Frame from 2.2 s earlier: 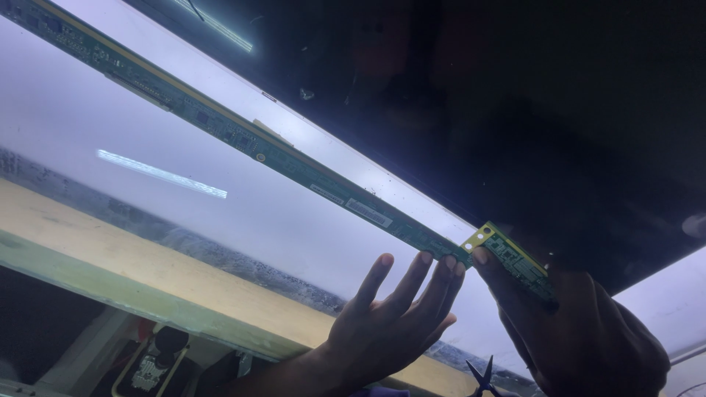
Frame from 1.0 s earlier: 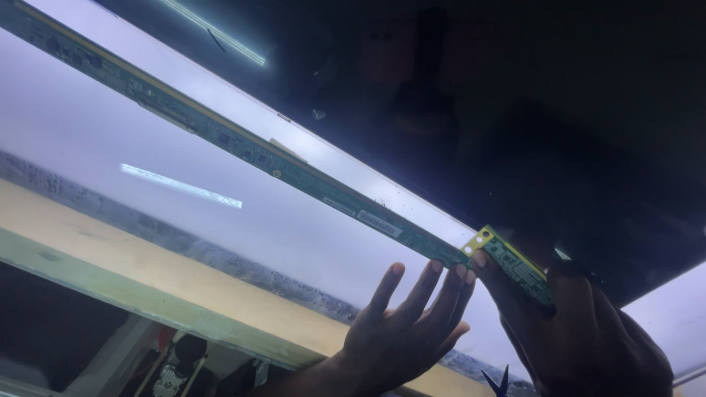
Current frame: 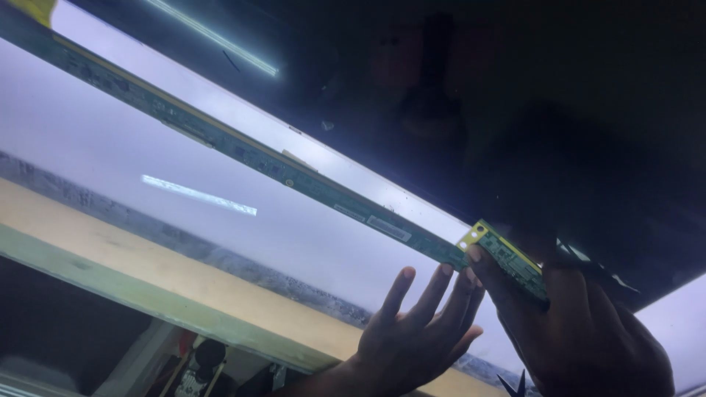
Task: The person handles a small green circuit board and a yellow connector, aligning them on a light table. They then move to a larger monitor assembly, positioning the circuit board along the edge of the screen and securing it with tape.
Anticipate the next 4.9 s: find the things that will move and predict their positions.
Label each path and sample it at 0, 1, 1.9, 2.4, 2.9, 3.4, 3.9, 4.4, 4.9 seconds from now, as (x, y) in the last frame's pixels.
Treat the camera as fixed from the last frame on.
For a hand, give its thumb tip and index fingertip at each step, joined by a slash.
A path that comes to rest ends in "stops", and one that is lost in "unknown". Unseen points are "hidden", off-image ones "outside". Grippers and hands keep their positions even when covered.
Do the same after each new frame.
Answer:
small green circuit board with a pale back marked OK: (509, 261) (500, 260) (500, 263) (499, 259) (501, 263) (506, 264) (508, 266) (517, 276) (519, 277)
right hand: (497, 247)/(487, 228) (484, 242)/(482, 222) (470, 246)/(538, 268) (470, 245)/(532, 259) (471, 244)/(530, 264) (488, 244)/(494, 227) (487, 250)/(501, 234) (499, 255)/(501, 241) (504, 260)/(501, 243)

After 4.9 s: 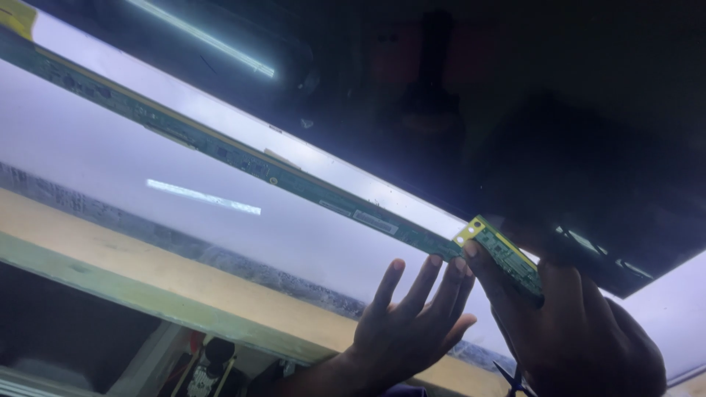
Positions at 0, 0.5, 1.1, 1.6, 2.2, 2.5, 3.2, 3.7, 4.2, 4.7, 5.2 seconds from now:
small green circuit board with a pale back marked OK: (504, 259) (508, 263) (501, 253) (499, 255) (502, 255) (517, 261) (512, 258) (507, 255) (497, 251) stops
right hand: (490, 243)/(485, 226) (495, 244)/(484, 230) (481, 235)/(487, 219) (474, 235)/(511, 237) (497, 245)/(480, 224) (500, 246)/(491, 229) (498, 242)/(502, 234) (489, 236)/(492, 220) (480, 234)/(485, 221) (464, 235)/(506, 234) (468, 232)/(514, 228)

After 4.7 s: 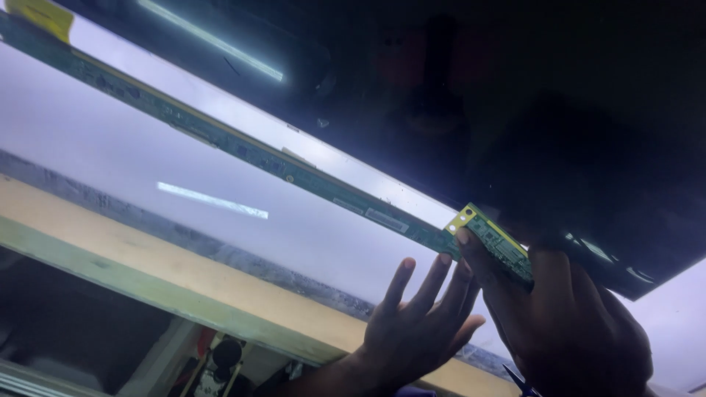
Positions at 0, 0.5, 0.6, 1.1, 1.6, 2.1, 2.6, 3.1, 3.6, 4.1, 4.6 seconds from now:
small green circuit board with a pale back marked OK: (496, 246) (500, 244) (505, 250) (519, 255) (537, 263) (534, 263) (537, 264) (533, 263) (526, 259) (526, 259) (536, 266)
right hand: (470, 232)/(510, 232) (473, 230)/(518, 226) (497, 239)/(483, 215) (501, 238)/(499, 223) (504, 241)/(543, 243) (506, 251)/(537, 245) (504, 247)/(555, 252) (501, 240)/(559, 270) (496, 242)/(551, 270) (498, 245)/(539, 251) (504, 239)/(536, 256)

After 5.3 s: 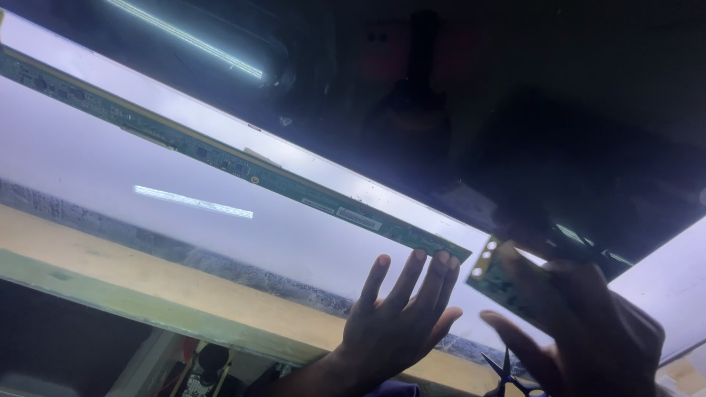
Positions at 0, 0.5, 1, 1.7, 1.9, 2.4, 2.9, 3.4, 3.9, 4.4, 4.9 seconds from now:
small green circuit board with a pale back marked OK: (516, 281) (508, 272) (512, 263) (506, 256) (505, 253) (507, 256) (500, 252) (495, 252) (497, 258) (495, 257) (489, 256)
right hand: (484, 303)/(507, 253) (500, 275)/(510, 244) (496, 264)/(500, 245) (495, 272)/(468, 249) (499, 277)/(469, 245) (491, 262)/(467, 242) (488, 267)/(459, 241) (486, 264)/(454, 238) (483, 269)/(456, 241) (487, 269)/(453, 242) (479, 271)/(449, 238)

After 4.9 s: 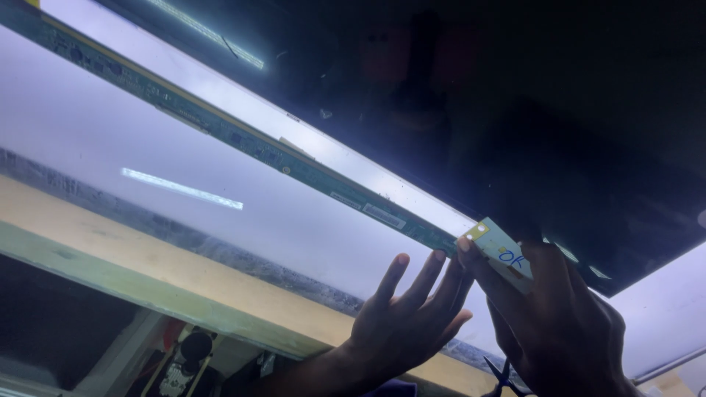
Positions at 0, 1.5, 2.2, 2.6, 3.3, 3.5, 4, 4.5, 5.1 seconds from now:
small green circuit board with a pale back marked OK: (509, 260) (512, 257) (538, 276) (537, 272) (525, 264) (524, 264) (525, 266) (528, 269) (522, 262)
right hand: (496, 275)/(470, 241) (503, 272)/(476, 238) (545, 277)/(511, 252) (537, 277)/(507, 253) (519, 278)/(492, 247) (516, 281)/(491, 247) (516, 280)/(493, 248) (526, 285)/(495, 250) (510, 280)/(486, 251)

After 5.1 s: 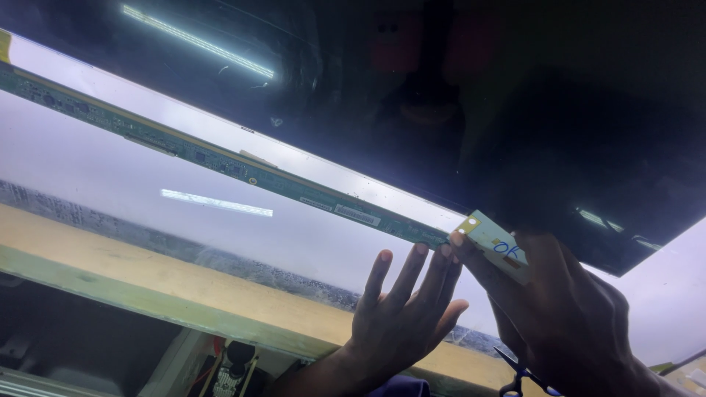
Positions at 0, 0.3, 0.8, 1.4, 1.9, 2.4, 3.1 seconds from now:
small green circuit board with a pale back marked OK: (503, 249) (508, 253) (505, 253) (498, 248) (488, 242) (487, 242) (492, 249)
right hand: (495, 269)/(463, 242) (512, 276)/(472, 244) (502, 269)/(465, 240) (495, 266)/(456, 234) (489, 267)/(447, 229) (487, 264)/(445, 228) (493, 266)/(452, 235)

